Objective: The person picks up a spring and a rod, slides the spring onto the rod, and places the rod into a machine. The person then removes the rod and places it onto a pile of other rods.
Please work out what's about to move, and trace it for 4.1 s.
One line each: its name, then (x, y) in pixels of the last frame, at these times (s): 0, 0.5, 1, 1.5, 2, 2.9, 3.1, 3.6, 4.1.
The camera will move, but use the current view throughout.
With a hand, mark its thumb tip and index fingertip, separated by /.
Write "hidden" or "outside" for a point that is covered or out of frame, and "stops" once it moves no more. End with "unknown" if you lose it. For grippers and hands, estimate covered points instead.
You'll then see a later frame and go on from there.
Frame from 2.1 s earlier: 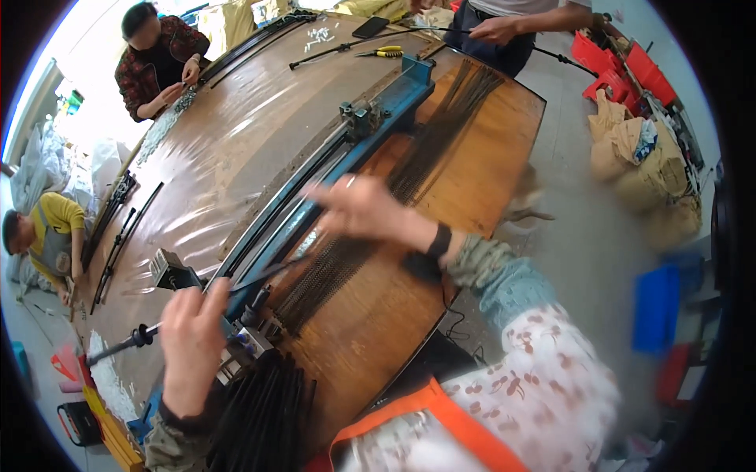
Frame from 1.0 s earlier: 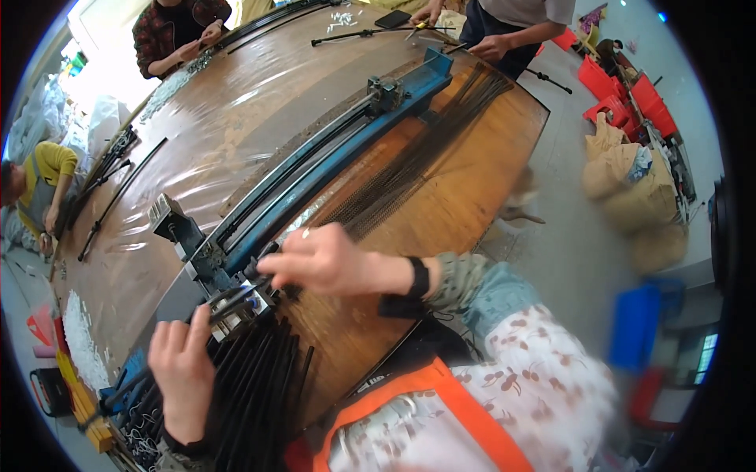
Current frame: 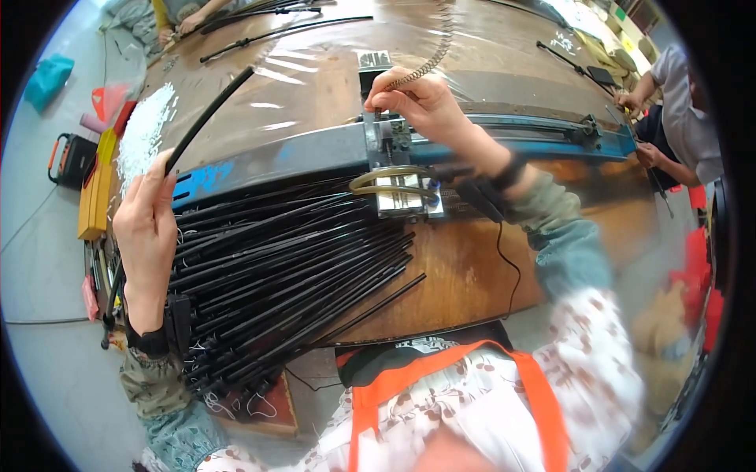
black umbrella rod: (159, 179) (166, 174) (246, 133) (252, 148) (286, 140) hidden hidden hidden hidden
long coil spring: (444, 41) (389, 103) hidden hidden hidden hidden hidden hidden hidden
long coil spring: hidden hidden hidden hidden hidden hidden (497, 235) (512, 248) (522, 251)
left hand: (165, 179)/(167, 146) (178, 173)/(180, 144) (347, 121)/(339, 116) (345, 130)/(333, 135) (338, 130)/(326, 133) (319, 196)/(321, 193) (374, 318)/(366, 307) (400, 306)/(403, 296) (421, 308)/(412, 311)
right hand: (378, 98)/(372, 97) (351, 118)/(354, 112) (563, 124)/(561, 121) (554, 131)/(548, 118) (490, 182)/(488, 166) (464, 250)/(464, 241) (460, 243)/(457, 238) (460, 272)/(456, 266) (479, 268)/(472, 262)

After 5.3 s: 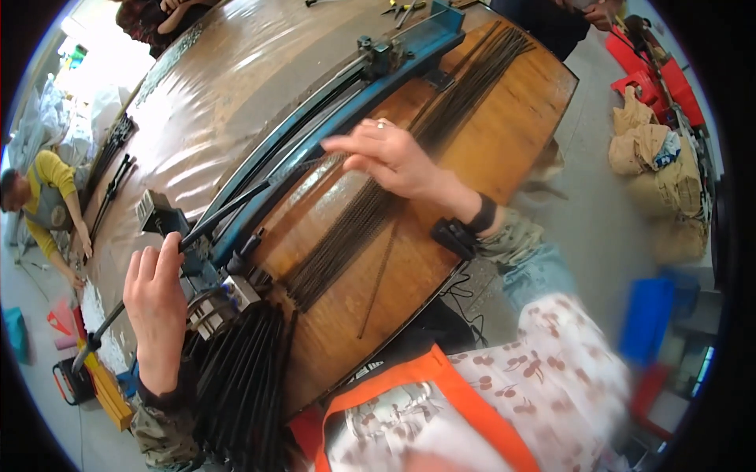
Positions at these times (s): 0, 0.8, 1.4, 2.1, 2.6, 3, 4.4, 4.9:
black umbrella rod: (159, 262) (159, 319) (102, 370) (130, 369) (139, 356) (151, 316) (162, 276) hidden
long coil spring: (384, 147) (304, 201) (162, 165) (121, 187) (249, 146) hidden hidden hidden
left hand: (172, 258)/(173, 232) (163, 325)/(158, 302) (99, 378)/(84, 364) (126, 377)/(113, 365) (142, 342)/(136, 326) (172, 272)/(171, 278) (169, 269)/(167, 274) (281, 357)/(263, 359)
right hand: (337, 169)/(319, 138) (295, 218)/(272, 200) (165, 244)/(162, 242) (158, 261)/(155, 259) (306, 91)/(299, 93) (354, 70)/(351, 69) (272, 231)/(258, 222) (346, 289)/(329, 291)

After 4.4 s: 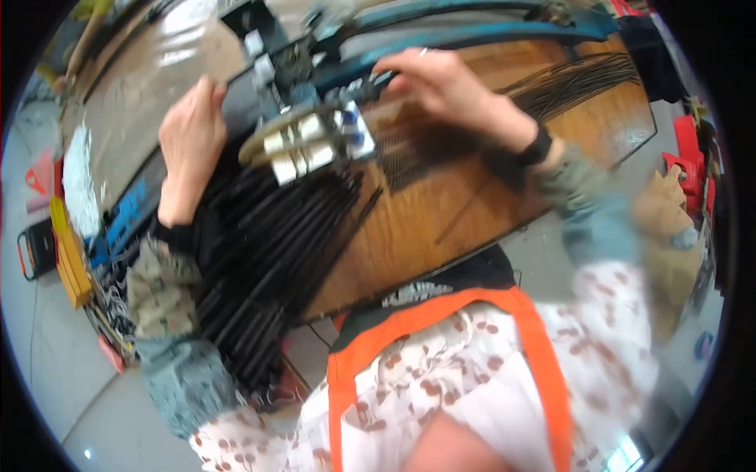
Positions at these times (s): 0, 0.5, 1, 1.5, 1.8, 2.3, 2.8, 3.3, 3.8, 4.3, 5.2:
black umbrella rod: (317, 283) (317, 283) (307, 301) (220, 169) (230, 74) (214, 116) (207, 175) (215, 159) (61, 226) (83, 277) (148, 155)
long coil spring: hidden hidden (423, 139) (495, 64) (510, 48) (507, 71) (484, 83) (496, 78) outside outside hidden
left hand: (220, 90)/(214, 97) (326, 244)/(306, 241) (351, 251)/(340, 251) (236, 179)/(245, 125) (261, 73)/(299, 26) (238, 113)/(266, 62) (241, 170)/(251, 125) (217, 175)/(240, 120) (62, 225)/(51, 201) (76, 282)/(64, 268) (232, 86)/(218, 97)
right hand: (396, 89)/(386, 71) (437, 187)/(419, 182) (398, 175)/(391, 168) (478, 70)/(487, 40) (497, 32)/(501, 11) (450, 61)/(451, 49) (420, 78)/(416, 78) (460, 71)/(445, 47) (471, 25)/(459, 14) (221, 67)/(221, 57) (519, 4)/outside

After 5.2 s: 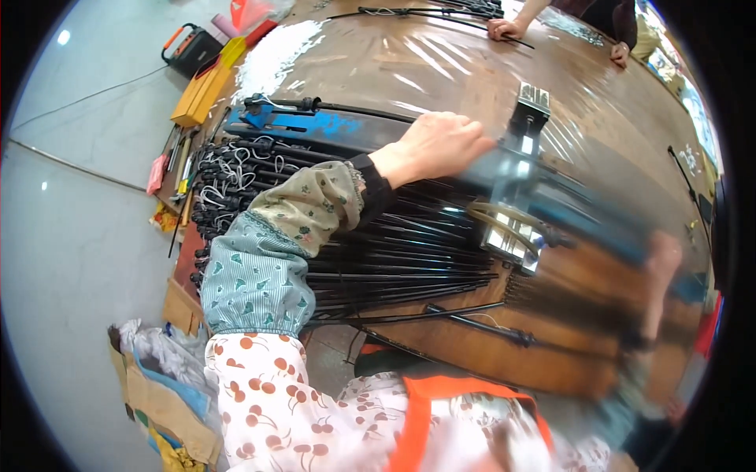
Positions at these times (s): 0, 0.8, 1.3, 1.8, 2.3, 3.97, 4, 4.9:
black umbrella rod: (384, 114) (418, 127) (432, 141) hidden hidden hidden hidden hidden
black umbrella rod: (372, 320) (372, 320) (372, 320) (383, 314) (370, 319) (547, 173) (542, 175) (461, 159)
long coil spring: hidden hidden hidden (553, 305) (560, 294) (631, 315) (622, 317) (615, 263)
left hand: (483, 145)/(466, 140) (475, 143)/(465, 142) (475, 149)/(468, 146) (432, 313)/(431, 298) (446, 320)/(465, 297) (569, 192)/(599, 197) (565, 195)/(596, 200) (484, 173)/(527, 169)
right hand: (656, 240)/(658, 237) (592, 257)/(598, 242) (559, 247)/(560, 235) (513, 308)/(516, 303) (533, 300)/(531, 291) (623, 260)/(643, 244) (611, 256)/(636, 237) (598, 245)/(611, 224)

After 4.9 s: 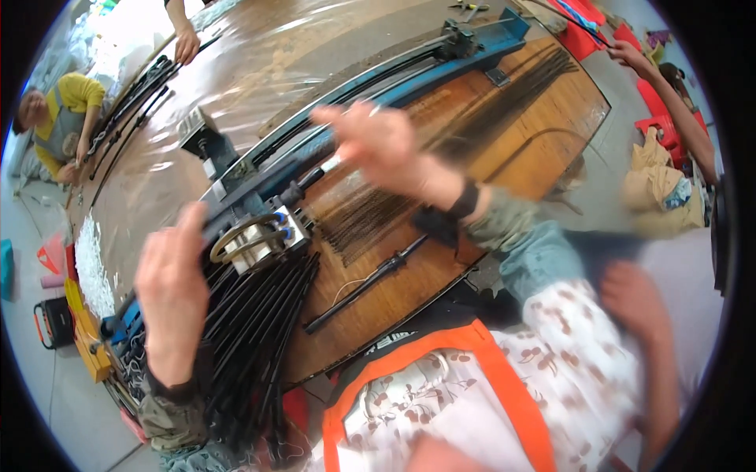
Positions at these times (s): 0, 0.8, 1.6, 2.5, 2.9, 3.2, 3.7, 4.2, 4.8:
black umbrella rod: (183, 242) (117, 330) (162, 244) (178, 238) (183, 224) (118, 235) hidden hidden (138, 192)
long coil spring: (366, 132) (150, 105) hidden hidden hidden hidden hidden hidden hidden
black umbrella rod: (390, 264) (390, 264) (390, 264) (390, 264) (390, 264) (412, 247) hidden hidden (107, 328)
long coil spring: (543, 131) (543, 131) (543, 131) (543, 131) (558, 130) (568, 129) hidden hidden (193, 73)
left hand: (187, 244)/(196, 206) (111, 330)/(103, 324) (207, 197)/(197, 205) (204, 201)/(198, 209) (202, 205)/(199, 209) (145, 223)/(143, 212) (513, 164)/(498, 137) (81, 285)/(54, 240) (109, 325)/(99, 313)
right hand: (333, 145)/(316, 118) (194, 197)/(191, 192) (426, 47)/(426, 44) (353, 167)/(338, 154) (326, 175)/(311, 167) (511, 143)/(510, 139) (550, 104)/(543, 88) (420, 87)/(408, 83) (194, 192)/(190, 181)

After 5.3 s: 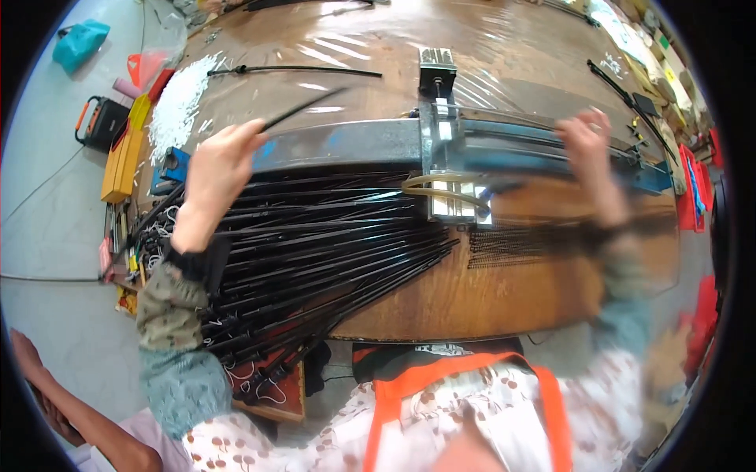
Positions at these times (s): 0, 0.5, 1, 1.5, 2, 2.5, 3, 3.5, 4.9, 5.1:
black umbrella rod: (224, 151) (295, 128) (312, 129) (362, 123) (321, 79) hidden hidden hidden hidden hidden
black umbrella rod: hidden hidden hidden hidden hidden (365, 316) (397, 337) (408, 334) stops
long coil spring: hidden hidden hidden hidden hidden (553, 268) (568, 259) (572, 274) (580, 272) (580, 272)
black umbrella rod: hidden hidden hidden hidden hidden hidden (356, 289) (356, 289) (378, 331) (380, 315)
left hand: (259, 137)/(261, 122) (408, 124)/(389, 128) (386, 126)/(372, 130) (389, 123)/(376, 125) (329, 90)/(339, 74) (397, 288)/(393, 284) (440, 317)/(441, 310) (444, 319)/(445, 312) (432, 313)/(430, 303) (411, 283)/(407, 271)
right hand: (564, 131)/(562, 128) (608, 152)/(609, 148) (572, 167)/(569, 148) (508, 197)/(508, 181) (482, 282)/(487, 255) (474, 274)/(478, 267) (480, 297)/(481, 290) (479, 310)/(483, 292) (484, 290)/(483, 285) (498, 273)/(495, 268)

